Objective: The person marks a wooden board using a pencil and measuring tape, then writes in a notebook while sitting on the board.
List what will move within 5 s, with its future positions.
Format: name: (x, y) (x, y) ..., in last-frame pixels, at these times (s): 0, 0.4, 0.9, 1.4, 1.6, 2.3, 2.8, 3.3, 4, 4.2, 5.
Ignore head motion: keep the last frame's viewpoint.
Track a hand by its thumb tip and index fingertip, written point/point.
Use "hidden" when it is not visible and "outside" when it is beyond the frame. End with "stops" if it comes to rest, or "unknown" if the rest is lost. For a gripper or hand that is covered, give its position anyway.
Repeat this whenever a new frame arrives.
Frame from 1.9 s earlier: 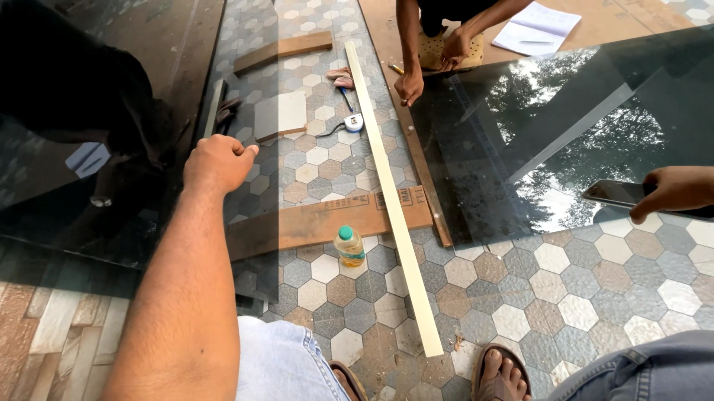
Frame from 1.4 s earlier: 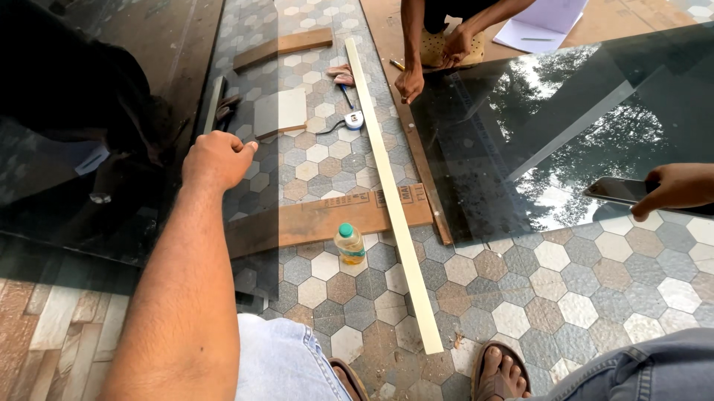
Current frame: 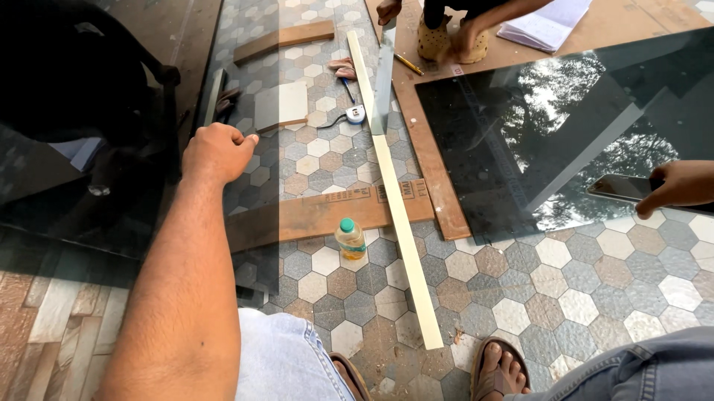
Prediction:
left hand: (253, 140)/(243, 148) (253, 140)/(243, 147) (252, 139)/(242, 144) (254, 143)/(245, 151) (254, 142)/(245, 148) (253, 142)/(244, 149) (254, 143)/(244, 149) (254, 145)/(243, 152) (255, 145)/(245, 151) (255, 147)/(246, 153) (261, 165)/(246, 165)

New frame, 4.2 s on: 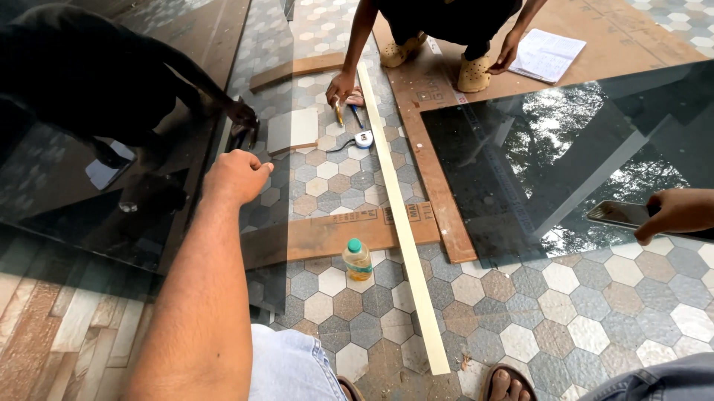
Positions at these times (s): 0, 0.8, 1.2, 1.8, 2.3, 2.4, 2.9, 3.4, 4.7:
left hand: (269, 168)/(260, 174) (274, 185)/(260, 185) (280, 167)/(253, 185) (266, 176)/(253, 189) (267, 177)/(254, 188) (268, 177)/(255, 188) (267, 178)/(255, 189) (268, 181)/(252, 185) (269, 179)/(254, 181)
right hand: (642, 244)/(655, 225) (643, 245)/(654, 224) (633, 247)/(640, 229) (637, 246)/(640, 229) (636, 246)/(640, 228) (638, 246)/(641, 228) (635, 245)/(639, 229) (636, 246)/(642, 228) (643, 248)/(650, 232)

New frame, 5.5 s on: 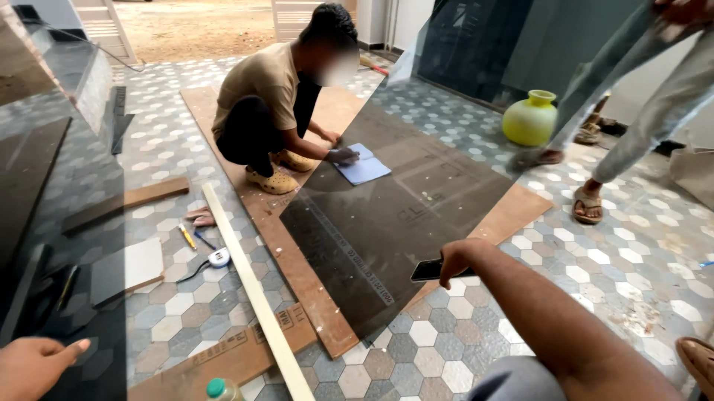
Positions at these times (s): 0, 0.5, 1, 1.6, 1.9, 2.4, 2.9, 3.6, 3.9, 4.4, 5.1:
black smartphone: (437, 270) (451, 262) (445, 266) (383, 382) (383, 367) (372, 350) (376, 343) (375, 353) (375, 355) (375, 359) (405, 330)
left hand: (88, 342)/(65, 361) (108, 329)/(84, 338) (104, 330)/(79, 338) stops
right hand: (513, 262)/(514, 242) (466, 280)/(465, 261) (463, 282)/(454, 261) (411, 385)/(398, 364) (412, 375)/(392, 350) (399, 361)/(369, 328) (404, 351)/(380, 320) (402, 357)/(372, 326) (403, 357)/(375, 329) (407, 362)/(383, 331) (429, 344)/(424, 318)

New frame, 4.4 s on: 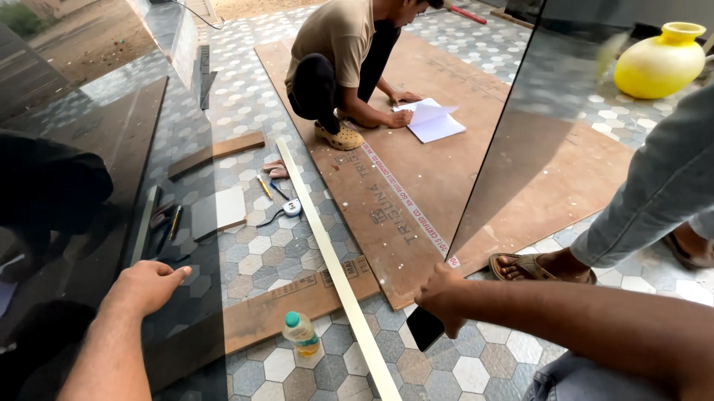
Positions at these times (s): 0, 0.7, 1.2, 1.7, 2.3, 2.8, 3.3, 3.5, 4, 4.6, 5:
black smartphone: (427, 324) (461, 301) (459, 304) (454, 299) (456, 305) (458, 306) (458, 307) (459, 306) (458, 305) (454, 308) (453, 307)
left hand: (187, 270)/(171, 276) (188, 270)/(172, 275) (186, 270)/(171, 277) (187, 271)/(171, 276) (188, 271)/(174, 278) (185, 271)/(171, 279) (184, 272)/(169, 281) (184, 272)/(168, 284) (184, 271)/(167, 283) (185, 274)/(169, 289) (185, 274)/(169, 290)
right hand: (461, 332)/(437, 299) (487, 318)/(482, 292) (487, 319)/(473, 291) (480, 316)/(466, 280) (483, 321)/(472, 291) (484, 320)/(476, 291) stops

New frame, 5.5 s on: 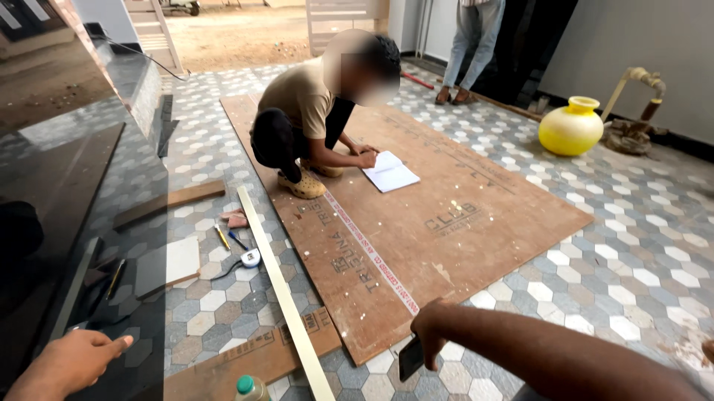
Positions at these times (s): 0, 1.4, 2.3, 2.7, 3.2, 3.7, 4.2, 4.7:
left hand: (123, 340)/(100, 363) (120, 350)/(102, 367) (124, 350)/(103, 365) (123, 350)/(102, 363) (124, 363)/(112, 366) (130, 355)/(107, 372) (120, 361)/(100, 376) (120, 362)/(106, 373)
right hand: (439, 369)/(432, 336) (440, 365)/(431, 333) (440, 367)/(432, 335) (440, 368)/(432, 337) (442, 369)/(433, 336) (447, 367)/(447, 339) (438, 371)/(429, 343) (435, 372)/(428, 340)

